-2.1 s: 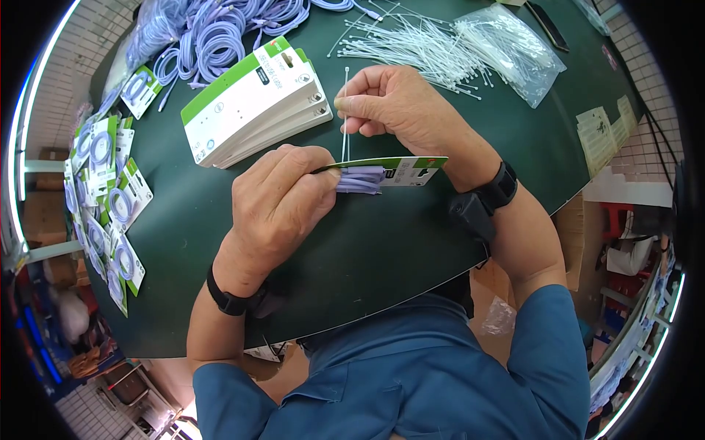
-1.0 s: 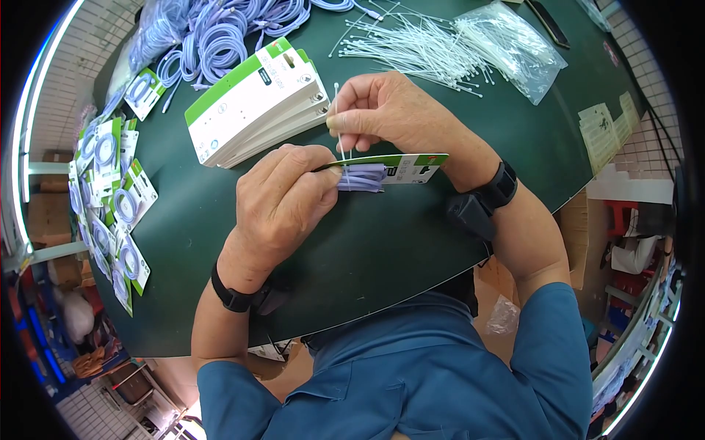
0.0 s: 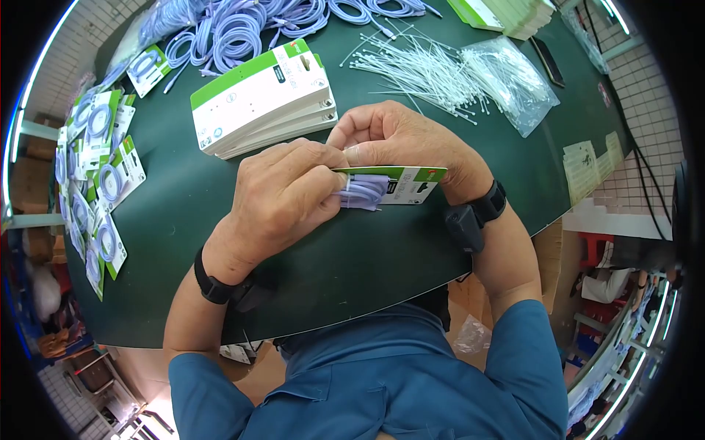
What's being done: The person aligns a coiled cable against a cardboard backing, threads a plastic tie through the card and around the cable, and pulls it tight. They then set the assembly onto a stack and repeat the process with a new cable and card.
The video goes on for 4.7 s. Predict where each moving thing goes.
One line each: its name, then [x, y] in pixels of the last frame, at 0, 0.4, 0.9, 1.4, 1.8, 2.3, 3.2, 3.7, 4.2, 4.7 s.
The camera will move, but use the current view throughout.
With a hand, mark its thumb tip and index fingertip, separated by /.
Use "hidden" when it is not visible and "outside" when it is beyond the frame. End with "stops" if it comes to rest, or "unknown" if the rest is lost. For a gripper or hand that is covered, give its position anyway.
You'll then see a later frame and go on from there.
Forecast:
green and white backing card: [386, 184] [344, 137] [323, 116] [332, 123] [322, 146] [329, 165] [339, 186] [337, 192] [343, 193] [344, 196]
coiled purple cable: [362, 191] [319, 157] [303, 139] [313, 145] [310, 158] [322, 170] [329, 186] [330, 190] [335, 193] [339, 198]
white zip tie: [347, 185] [303, 132] hidden hidden hidden [314, 135] [332, 146] stops
left hand: [330, 183]/[328, 182] [292, 154]/[283, 146] [278, 145]/[269, 135] [297, 151]/[283, 144] [296, 152]/[290, 143] [310, 161]/[302, 157] [314, 169]/[306, 161] [304, 178]/[304, 165] [312, 182]/[311, 171] [318, 184]/[320, 172]
right hand: [342, 160]/[331, 158] [427, 65]/[432, 56] [334, 137]/[331, 114] [341, 139]/[330, 128] [337, 140]/[342, 113] [341, 157]/[331, 132] [327, 154]/[338, 146] [325, 155]/[335, 147] [330, 144]/[338, 140] [330, 134]/[341, 133]

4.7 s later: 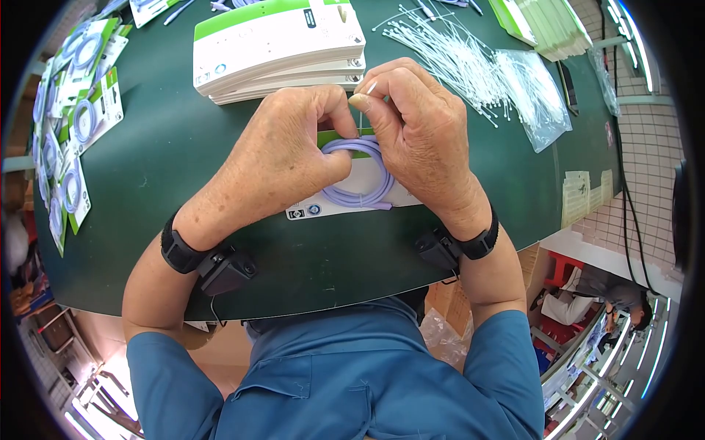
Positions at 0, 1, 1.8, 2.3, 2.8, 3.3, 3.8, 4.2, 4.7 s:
green and white backing card: [361, 172] [358, 175] [347, 159] [341, 152] [338, 151] [338, 152] [335, 159] [351, 151] [384, 153]
coiled purple cable: [356, 173] [353, 176] [344, 159] [334, 153] [331, 152] [332, 153] [330, 160] [335, 153] [352, 159]
white zip tie: [361, 110] [369, 95] [358, 134] [357, 139] [352, 137] [354, 134] [345, 128] [342, 114] [340, 122]
left hand: [334, 151]/[338, 138] [334, 152]/[337, 139] [324, 133]/[345, 118] [303, 130]/[335, 110] [299, 127]/[332, 109] [303, 129]/[332, 110] [310, 133]/[338, 114] [307, 125]/[336, 105] [317, 133]/[357, 106]
right hand: [362, 97]/[377, 99] [359, 100]/[365, 93] [374, 156]/[348, 139] [368, 144]/[360, 151] [359, 146]/[361, 161] [357, 143]/[360, 152] [359, 150]/[335, 150] [463, 74]/[475, 61] [414, 179]/[363, 103]

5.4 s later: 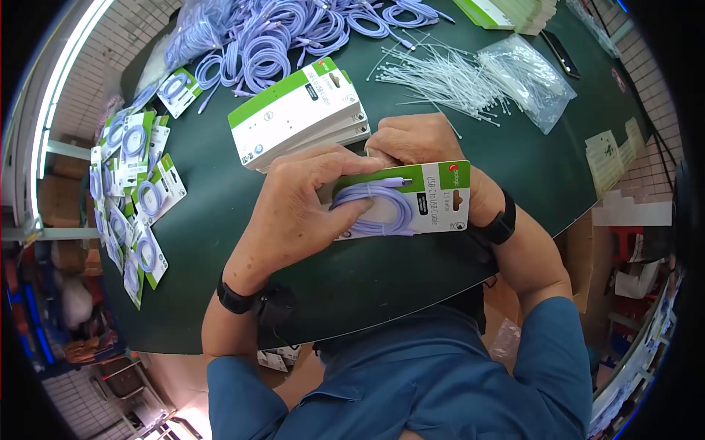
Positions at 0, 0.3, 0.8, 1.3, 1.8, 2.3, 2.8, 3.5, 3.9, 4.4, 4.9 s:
green and white backing card: [394, 201] [394, 197] [364, 130] [353, 121] [366, 113] [359, 124] [385, 104] [359, 147] [338, 156] [342, 148] [323, 128]
coiled purple cable: [371, 210] [378, 204] [347, 157] [347, 142] [357, 128] [354, 137] [384, 117] [349, 159] [355, 166] [350, 154] [337, 136]
white zip tie: [369, 189] [367, 163] [315, 140] [312, 139] [325, 121] [327, 140] [353, 110] [356, 132] hidden hidden hidden
left hand: [358, 200]/[374, 168] [364, 206]/[370, 175] [334, 151]/[326, 122] [330, 139]/[304, 105] [374, 166]/[367, 144] [376, 176]/[365, 155] [337, 140]/[316, 107] [330, 165]/[308, 116] [323, 152]/[273, 85] [330, 141]/[319, 123] [316, 133]/[305, 112]
right hand: [375, 163]/[382, 154] [373, 174]/[387, 164] [387, 128]/[376, 107] [362, 143]/[344, 129] [375, 116]/[355, 126] [361, 133]/[352, 140] [407, 88]/[391, 84] [425, 84]/[451, 21] [364, 174]/[363, 129] [358, 160]/[361, 130] [440, 106]/[449, 102]

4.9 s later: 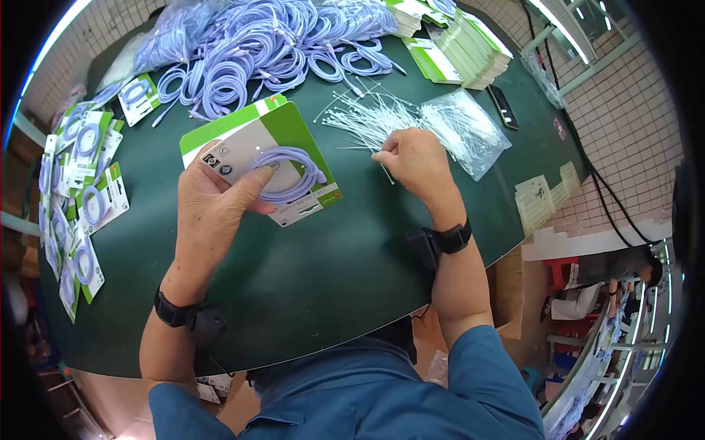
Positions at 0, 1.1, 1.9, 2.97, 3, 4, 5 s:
green and white backing card: [273, 165] [237, 160] [254, 146] [263, 154] [263, 155] [269, 158] [363, 276]
coiled purple cable: [284, 174] [255, 160] hidden hidden hidden hidden hidden
white zip tie: hidden [210, 119] hidden [297, 106] [298, 107] hidden [291, 214]
white zip tie: [382, 165] [365, 151] [350, 148] [386, 227] [384, 230] [359, 208] [375, 239]
left hand: [266, 169]/[258, 147] [198, 178]/[210, 147] [259, 163]/[239, 147] [274, 191]/[259, 182] [275, 191]/[261, 183] [277, 198]/[268, 193] [343, 281]/[342, 273]
right hand: [379, 153]/[387, 150] [364, 143]/[357, 140] [349, 158]/[340, 149] [351, 220]/[377, 213] [347, 221]/[373, 215] [331, 205]/[343, 196] [360, 270]/[355, 251]

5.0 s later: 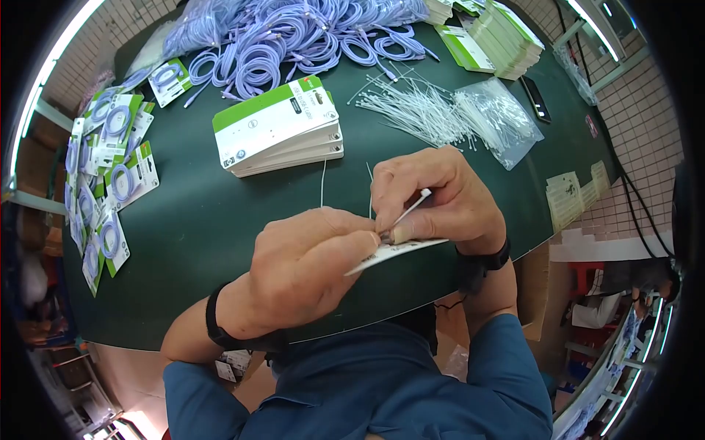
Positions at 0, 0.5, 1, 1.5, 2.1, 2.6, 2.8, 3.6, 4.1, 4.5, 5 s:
green and white backing card: [391, 251] [322, 187] [331, 189] [324, 174] [327, 177] [329, 179] [330, 179] [335, 192] stops
coiled purple cable: hidden [324, 189] [334, 194] [329, 177] [332, 179] [333, 180] [335, 180] [342, 196] stops
white zip tie: [405, 213] [329, 179] [345, 171] [331, 176] [326, 196] [327, 214] [327, 216] [363, 148] [349, 172] [347, 175] [347, 180]
left hand: [371, 255]/[370, 247] [291, 147]/[301, 137] [321, 170]/[324, 146] [311, 162]/[307, 128] unknown
right hand: [389, 245]/[385, 225] [349, 182]/[333, 182] [348, 179]/[342, 178] [339, 203]/[342, 207] [328, 227]/[338, 228] [332, 220]/[326, 214] [333, 216]/[325, 209] [360, 158]/[357, 145] [359, 198]/[347, 192] [360, 195]/[351, 189] [357, 184]/[350, 181]

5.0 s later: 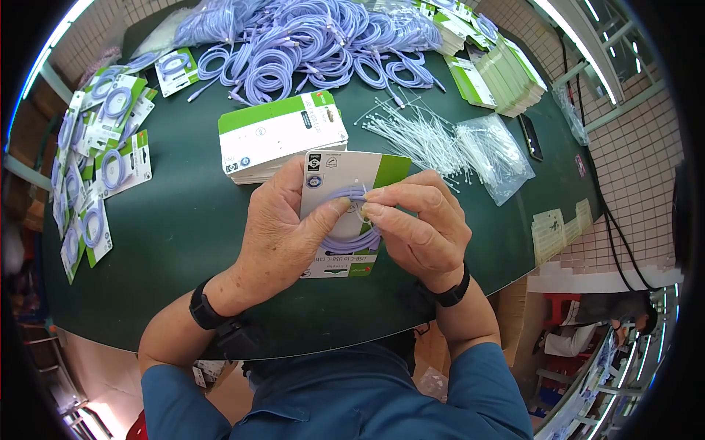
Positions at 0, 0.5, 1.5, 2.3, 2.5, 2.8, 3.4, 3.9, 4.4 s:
green and white backing card: [348, 217] [348, 218] [350, 215] [368, 243] [362, 240] [357, 246] [324, 209] [330, 215] [358, 189]
coiled purple cable: [348, 220] [348, 221] [354, 225] [366, 252] [362, 246] [360, 254] [329, 213] [331, 209] [355, 183]
white zip tie: [362, 207] [361, 209] [351, 207] [368, 225] [364, 224] [359, 224] [341, 196] [327, 172] [350, 149]
left hand: [345, 202]/[343, 168] [345, 203]/[341, 167] [349, 210]/[336, 170] [361, 236]/[353, 194] [361, 234]/[354, 188] [364, 232]/[352, 197] [328, 178]/[311, 152] [329, 172]/[311, 136] [353, 233]/[369, 208]
right hand: [369, 211]/[369, 209] [367, 206]/[370, 206] [404, 183]/[411, 170] [373, 177]/[377, 184] [369, 175]/[378, 179] [359, 181]/[379, 181] [374, 177]/[370, 157] [347, 194]/[336, 180] [379, 163]/[370, 159]

